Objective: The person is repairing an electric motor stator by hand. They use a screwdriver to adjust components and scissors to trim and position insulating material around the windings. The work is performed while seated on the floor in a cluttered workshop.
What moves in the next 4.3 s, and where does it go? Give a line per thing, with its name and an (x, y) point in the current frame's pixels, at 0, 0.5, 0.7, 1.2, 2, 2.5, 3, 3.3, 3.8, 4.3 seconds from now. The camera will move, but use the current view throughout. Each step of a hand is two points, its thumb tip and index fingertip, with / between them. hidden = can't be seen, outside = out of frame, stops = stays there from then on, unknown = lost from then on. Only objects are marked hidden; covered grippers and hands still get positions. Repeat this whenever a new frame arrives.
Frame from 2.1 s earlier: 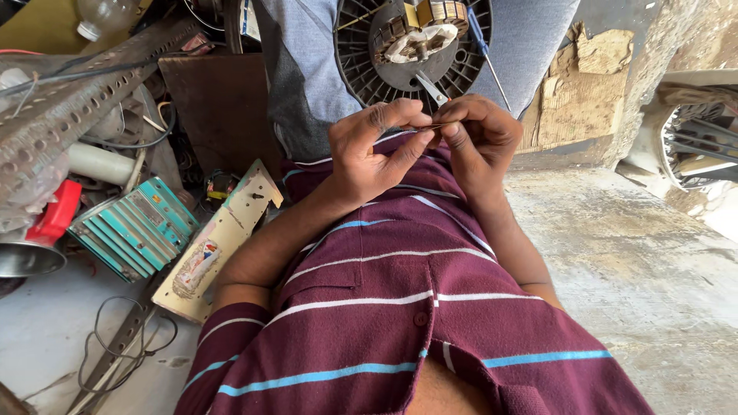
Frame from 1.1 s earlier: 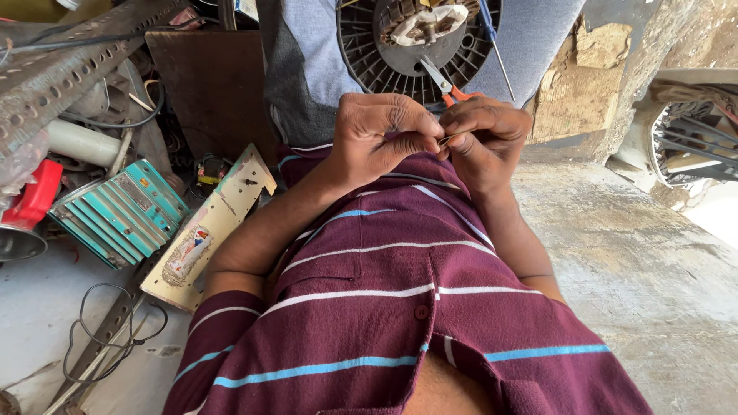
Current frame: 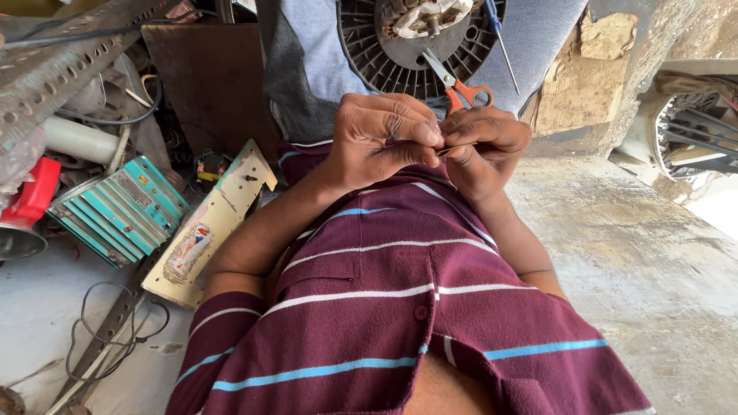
motor stator with shaft: (427, 13) (427, 13) (427, 13) (427, 13) (430, 12) (436, 22) (456, 25) (451, 16) (465, 59) (467, 40)
small yellow insulation paper piece: (450, 149) (454, 143) (455, 144) (446, 138) (487, 90) (487, 69) (501, 46) (507, 55) (564, 46) (580, 36)
left hand: (438, 164)/(438, 144) (442, 156)/(440, 143) (444, 155)/(439, 142) (445, 146)/(444, 130) (426, 38)/outside (442, 43)/outside (470, 44)/outside (463, 24)/outside (478, 63)/(457, 23) (475, 42)/outside
right hand: (452, 150)/(453, 140) (453, 146)/(452, 137) (452, 147)/(452, 138) (449, 141)/(452, 129) (496, 83)/(492, 88) (494, 63)/(495, 65) (500, 54)/(507, 48) (509, 57)/(517, 51) (574, 46)/(562, 51) (592, 36)/(591, 37)

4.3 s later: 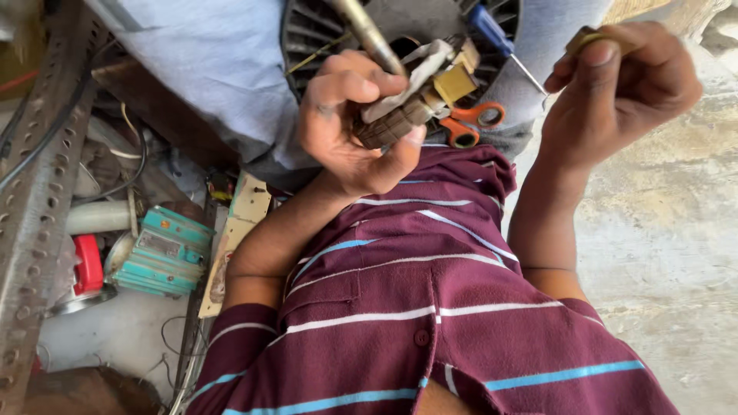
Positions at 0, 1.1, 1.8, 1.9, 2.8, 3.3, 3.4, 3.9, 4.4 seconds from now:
motor stator with shaft: (413, 97) (383, 138) (378, 133) (375, 129) (350, 143) (346, 143) (347, 145) (342, 157) (347, 196)
small yellow insulation paper piece: (593, 39) (406, 152) (376, 150) (374, 150) (356, 151) (350, 125) (348, 127) (345, 138) (350, 176)
blue-handled screwdriver: (507, 51) (507, 51) (507, 51) (507, 51) (507, 51) (507, 51) (507, 51) (500, 132) (493, 218)
left hand: (416, 124)/(373, 82) (414, 132)/(370, 118) (391, 137)/(364, 110) (391, 135)/(365, 108) (392, 131)/(336, 118) (374, 130)/(321, 121) (373, 131)/(319, 122) (372, 135)/(262, 117) (370, 185)/(335, 168)
right hand: (608, 48)/(613, 34) (410, 152)/(420, 160) (385, 155)/(378, 159) (387, 155)/(377, 160) (365, 158)/(360, 159) (467, 144)/(463, 153) (484, 141)/(484, 143) (506, 70)/(502, 70) (497, 206)/(469, 171)

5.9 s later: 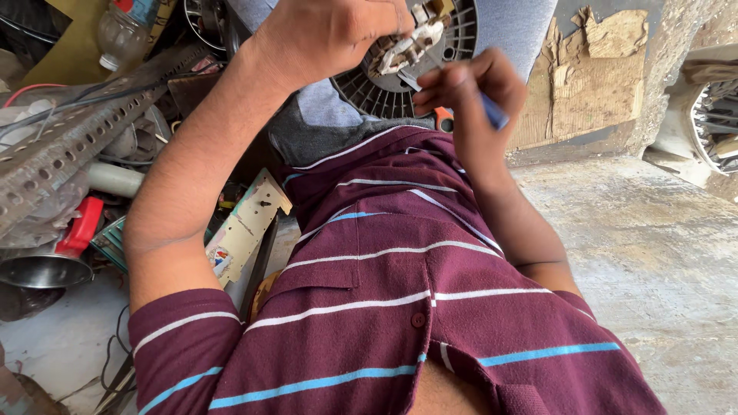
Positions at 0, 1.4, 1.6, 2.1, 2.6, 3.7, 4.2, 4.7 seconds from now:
blue-handled screwdriver: (473, 97) (416, 102) (453, 88) (412, 105) (437, 76) (403, 115) (406, 108) (408, 109)
left hand: (383, 14)/(397, 27) (394, 16)/(400, 27) (392, 17)/(395, 32) (393, 24)/(395, 34) (396, 12)/(397, 30) (401, 28)/(398, 40) (398, 30)/(401, 39) (401, 31)/(398, 44)
right hand: (451, 73)/(449, 87) (398, 110)/(406, 113) (449, 82)/(421, 104) (391, 109)/(399, 119) (475, 85)/(438, 102) (378, 140)/(394, 141) (387, 129)/(409, 132) (393, 121)/(412, 129)

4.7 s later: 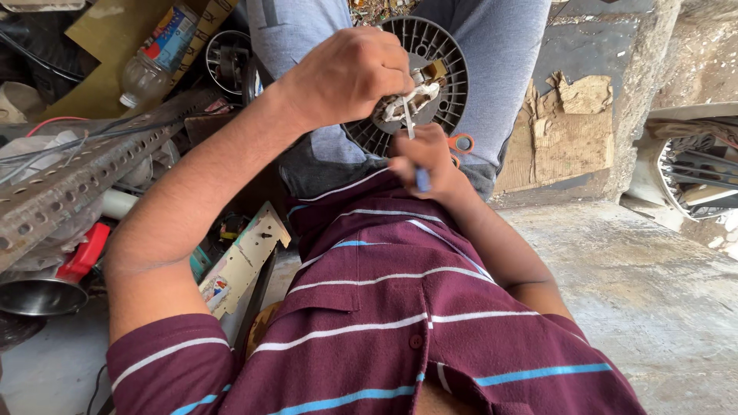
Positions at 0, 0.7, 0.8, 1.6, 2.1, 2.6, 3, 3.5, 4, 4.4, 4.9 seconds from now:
motor stator with shaft: (409, 96) (398, 75) (393, 86) (395, 95) (404, 96) (413, 111) (413, 122) (394, 131) (394, 128) (406, 112) (401, 102)
small yellow insulation paper piece: hidden (399, 79) (390, 93) (390, 99) (390, 102) (403, 109) hidden hidden hidden hidden hidden
blue-handled screwdriver: (413, 141) (511, 137) (498, 132) hidden hidden hidden hidden hidden hidden hidden hidden
left hand: (408, 76)/(405, 87) (388, 98)/(374, 30) (403, 116)/(367, 48) (410, 120)/(390, 84) (422, 131)/(384, 100) (423, 143)/(391, 119) (421, 151)/(391, 133) (406, 140)/(381, 109) (412, 143)/(380, 106) (419, 127)/(390, 105) (417, 117)/(385, 100)
right hand: (399, 151)/(415, 160) (475, 173)/(479, 158) (482, 172)/(473, 150) (444, 170)/(453, 162) (390, 124)/(388, 99) (405, 128)/(402, 102) (410, 135)/(404, 115) (409, 128)/(393, 112) (407, 132)/(387, 109) (416, 106)/(405, 92) (409, 102)/(400, 91)

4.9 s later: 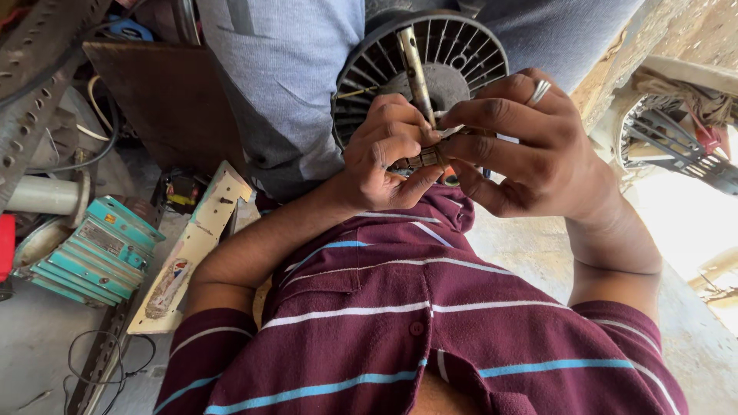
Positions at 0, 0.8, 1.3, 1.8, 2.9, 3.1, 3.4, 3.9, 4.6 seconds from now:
motor stator with shaft: (436, 148) (437, 146) (436, 146) (432, 150) (426, 150) (442, 135) (448, 122) (446, 105) (440, 110)
small yellow insulation paper piece: hidden (434, 162) (429, 164) (425, 165) (435, 143) (437, 140) (444, 174) (442, 150) (440, 145)
left hand: (452, 169)/(416, 147) (448, 173)/(419, 154) (443, 162)/(416, 150) (449, 166)/(416, 151) (418, 157)/(412, 149) (438, 121)/(438, 118) (451, 103)/(456, 91) (450, 75)/(434, 64) (454, 86)/(437, 86)
right hand: (451, 160)/(444, 151) (442, 158)/(439, 150) (430, 159)/(436, 153) (430, 163)/(432, 159) (457, 170)/(445, 150) (458, 161)/(459, 143) (471, 165)/(467, 167) (450, 157)/(464, 153) (459, 143)/(465, 149)

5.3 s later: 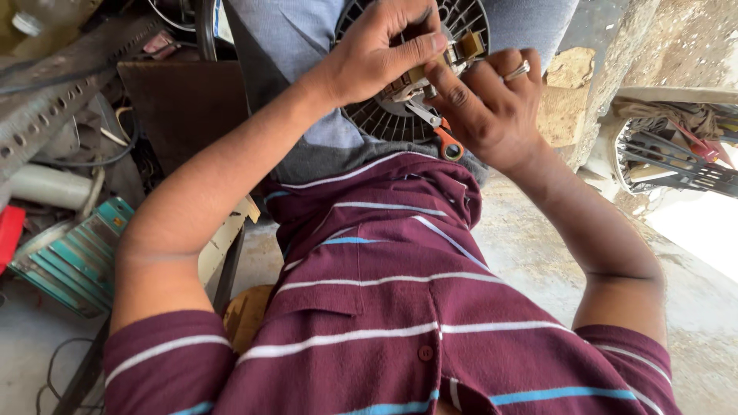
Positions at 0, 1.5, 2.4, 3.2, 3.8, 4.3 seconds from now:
motor stator with shaft: (427, 69) (435, 43) (450, 20) (437, 29) (435, 38) (433, 36)
small yellow insulation paper piece: (416, 74) (436, 40) (454, 28) (441, 37) (438, 45) (435, 43)
blue-handled screwdriver: hidden (572, 92) (490, 46) (478, 69) (476, 86) (472, 74)
left hand: (444, 41)/(428, 49) (451, 58)/outside (461, 52)/outside (458, 58)/(429, 7) (451, 65)/(423, 31) (452, 64)/(423, 28)
right hand: (428, 98)/(429, 57) (576, 104)/(568, 95) (526, 32)/(507, 24) (516, 49)/(491, 50) (514, 64)/(491, 73) (504, 62)/(482, 60)

